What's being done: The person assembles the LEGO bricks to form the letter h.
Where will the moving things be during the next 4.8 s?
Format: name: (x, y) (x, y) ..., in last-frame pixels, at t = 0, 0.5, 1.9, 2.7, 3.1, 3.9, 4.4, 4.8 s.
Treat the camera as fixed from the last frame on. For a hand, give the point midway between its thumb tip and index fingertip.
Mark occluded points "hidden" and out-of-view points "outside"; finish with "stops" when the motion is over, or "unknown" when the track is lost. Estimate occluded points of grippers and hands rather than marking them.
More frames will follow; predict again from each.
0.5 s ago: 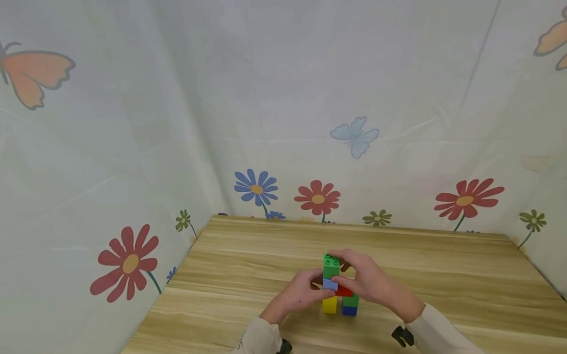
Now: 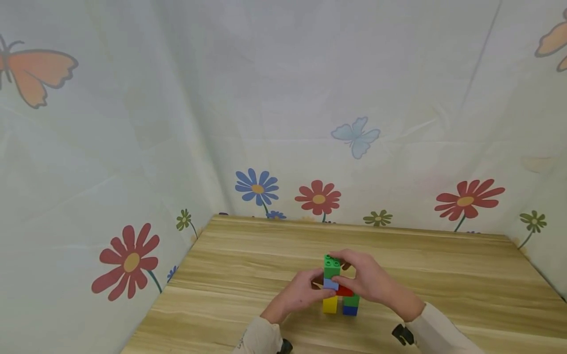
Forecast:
multicolored LEGO letter h assembly: (337, 290) (337, 290) (337, 290) (337, 290) (337, 287) (339, 274) (338, 270) (338, 269)
right hand: (323, 266) (323, 266) (323, 266) (340, 279) (343, 286) (344, 278) (341, 274) (342, 273)

